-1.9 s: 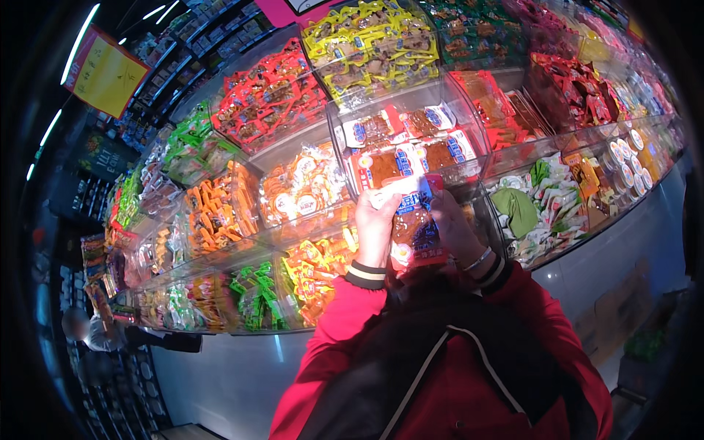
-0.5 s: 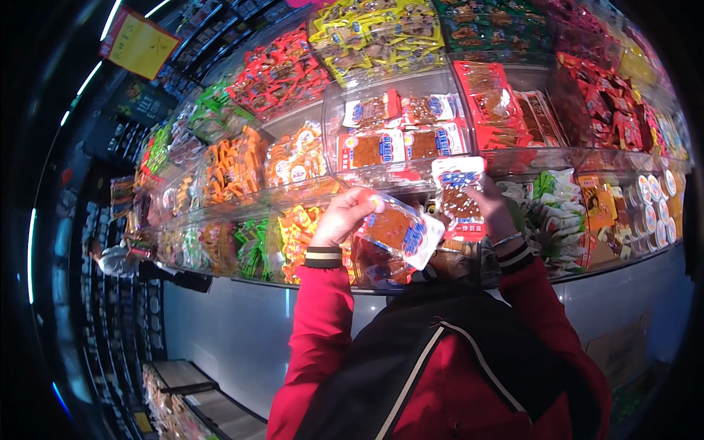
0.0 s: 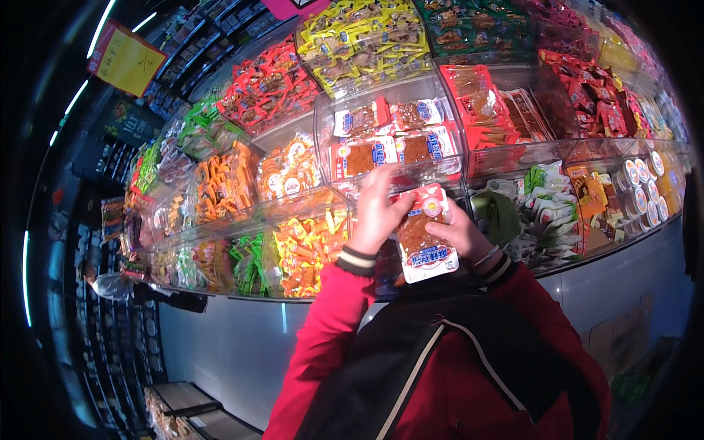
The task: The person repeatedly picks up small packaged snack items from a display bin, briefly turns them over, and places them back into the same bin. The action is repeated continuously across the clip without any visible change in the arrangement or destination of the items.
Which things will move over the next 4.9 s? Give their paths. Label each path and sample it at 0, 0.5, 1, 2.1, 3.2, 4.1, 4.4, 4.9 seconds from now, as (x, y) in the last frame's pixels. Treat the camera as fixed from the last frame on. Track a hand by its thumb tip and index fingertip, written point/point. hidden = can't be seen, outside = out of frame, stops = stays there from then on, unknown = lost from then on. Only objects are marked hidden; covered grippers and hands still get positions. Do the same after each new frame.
stack of red-and-white dried tofu snack packets: (429, 235) (409, 254) (404, 243) (405, 207) (417, 148) (412, 115) (416, 118) (413, 109)
red-and-white dried tofu snack packet: (422, 232) (412, 254) (407, 243) (408, 208) hidden hidden hidden hidden
left hand: (406, 198)/(396, 175) (394, 224)/(395, 207) (399, 242)/(401, 220) (396, 217)/(397, 200) (374, 176)/(387, 147) (388, 131)/(381, 115) (399, 139)/(395, 112) (399, 135)/(393, 118)
right hand: (429, 224)/(422, 198) (418, 238)/(427, 206) (414, 234)/(424, 203) (418, 211)/(417, 194) (417, 149)/(398, 128) (424, 111)/(411, 110) (417, 113)/(413, 110) (413, 133)/(428, 139)

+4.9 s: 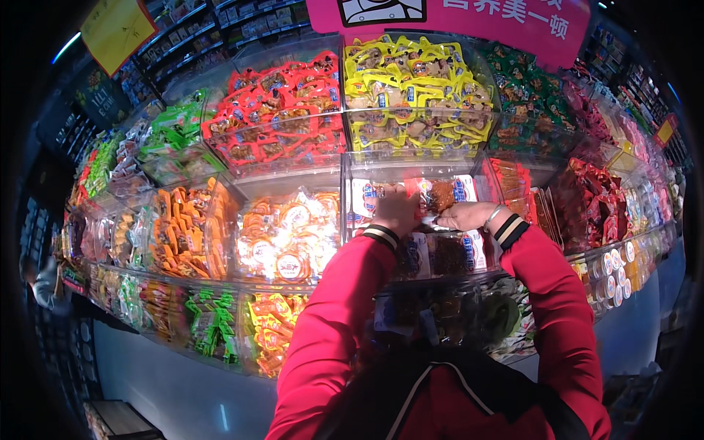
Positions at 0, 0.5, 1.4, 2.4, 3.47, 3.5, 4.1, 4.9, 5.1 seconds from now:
stack of red-and-white dried tofu snack packets: hidden hidden hidden hidden (465, 343) (466, 343) (461, 347) (425, 326) (419, 317)
left hand: (418, 218)/(414, 195) (404, 210)/(398, 186) (387, 303)/(385, 291) (392, 306)/(383, 294) (387, 338)/(382, 305) (385, 335)/(380, 306) (400, 318)/(402, 313) (401, 318)/(409, 305) (396, 308)/(398, 290)
right hand: (437, 222)/(446, 228) (423, 222)/(425, 221) (465, 323)/(459, 310) (433, 321)/(438, 312) (488, 330)/(476, 326) (489, 330)/(476, 326) (485, 331)/(473, 329) (444, 306)/(441, 297) (442, 322)/(437, 314)

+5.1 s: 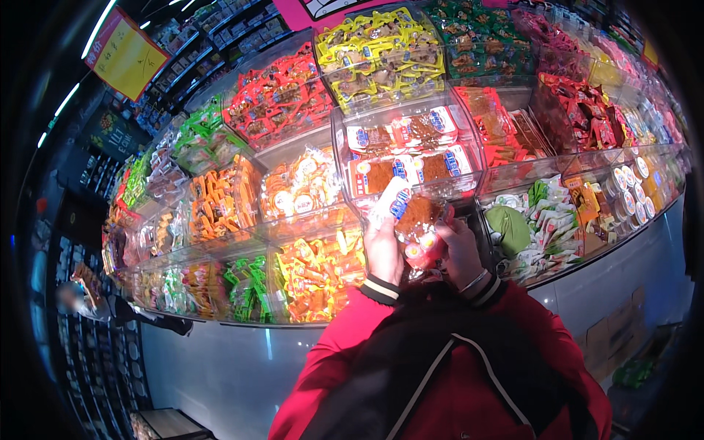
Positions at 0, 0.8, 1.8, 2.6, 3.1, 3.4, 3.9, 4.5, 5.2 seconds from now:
stack of red-and-white dried tofu snack packets: (416, 223) (414, 224) (427, 244) (481, 234) (470, 234) (456, 239) (450, 241) (454, 232) (448, 270)
red-and-white dried tofu snack packets: hidden hidden hidden (418, 250) (402, 241) (409, 235) (427, 234) (427, 249) (433, 272)
left hand: (392, 216)/(393, 201) (393, 212)/(395, 200) (410, 215)/(419, 205) (405, 270)/(401, 237) (389, 242)/(392, 236) (389, 234)/(399, 223) (407, 235)/(412, 226) (406, 254)/(406, 244) (441, 253)/(452, 248)
right hand: (438, 225)/(434, 221) (443, 233)/(444, 209) (438, 254)/(439, 211) (490, 237)/(493, 209) (476, 240)/(480, 212) (458, 243)/(458, 217) (454, 239)/(446, 220) (454, 249)/(454, 220) (450, 243)/(434, 231)

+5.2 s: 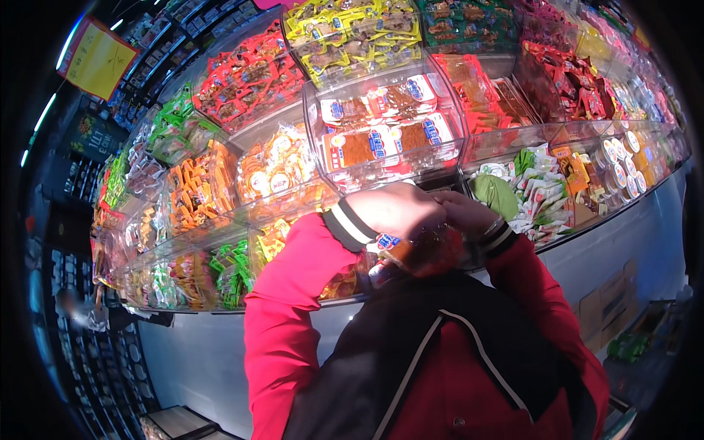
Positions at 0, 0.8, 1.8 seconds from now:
stack of red-and-white dried tofu snack packets: (431, 244) (409, 224) (423, 212)
red-and-white dried tofu snack packets: (416, 246) (409, 224) (423, 212)
left hand: (422, 226)/(433, 221) (394, 211)/(381, 191) (392, 159)/(397, 152)
right hand: (432, 215)/(415, 203) (417, 234)/(420, 181) (433, 193)/(419, 188)

